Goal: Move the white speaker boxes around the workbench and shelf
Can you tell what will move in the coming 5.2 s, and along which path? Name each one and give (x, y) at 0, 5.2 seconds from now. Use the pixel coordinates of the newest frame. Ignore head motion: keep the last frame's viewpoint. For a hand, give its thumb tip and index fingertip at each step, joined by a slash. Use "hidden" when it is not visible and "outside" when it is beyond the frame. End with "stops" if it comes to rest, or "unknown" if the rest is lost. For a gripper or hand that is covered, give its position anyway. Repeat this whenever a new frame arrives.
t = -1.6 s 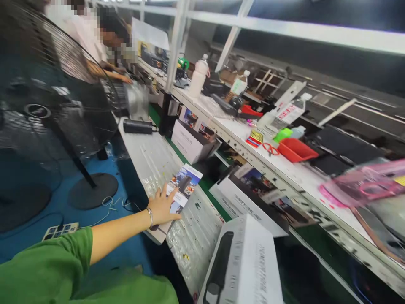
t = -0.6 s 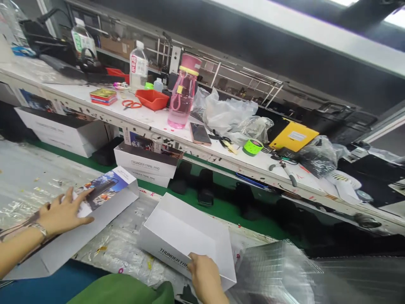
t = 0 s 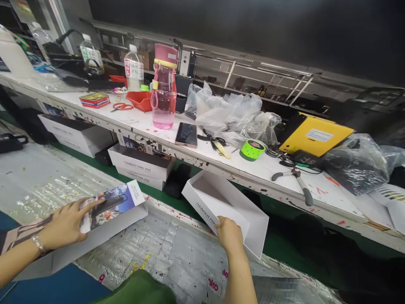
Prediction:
right hand: (220, 225)/(216, 223) (204, 234)/(208, 222)

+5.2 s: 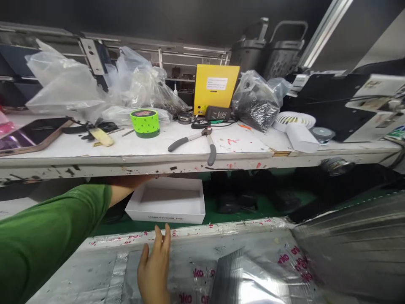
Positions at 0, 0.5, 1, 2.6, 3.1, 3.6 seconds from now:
white speaker box base: (168, 203) (161, 193) (145, 205) (143, 202) (152, 200) (150, 200)
clear plastic tray insert: hidden hidden hidden (113, 197) (134, 196) (148, 196)

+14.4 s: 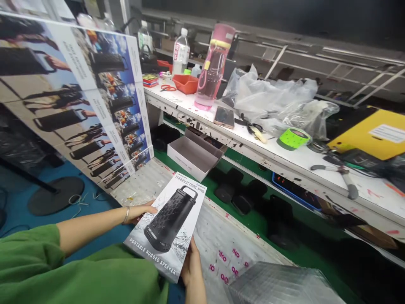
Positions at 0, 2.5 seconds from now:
photo-printed speaker box lid: (168, 224) (137, 172)
left hand: (157, 212)/(161, 205) (145, 185)/(148, 162)
right hand: (190, 233)/(179, 232) (215, 244)/(228, 235)

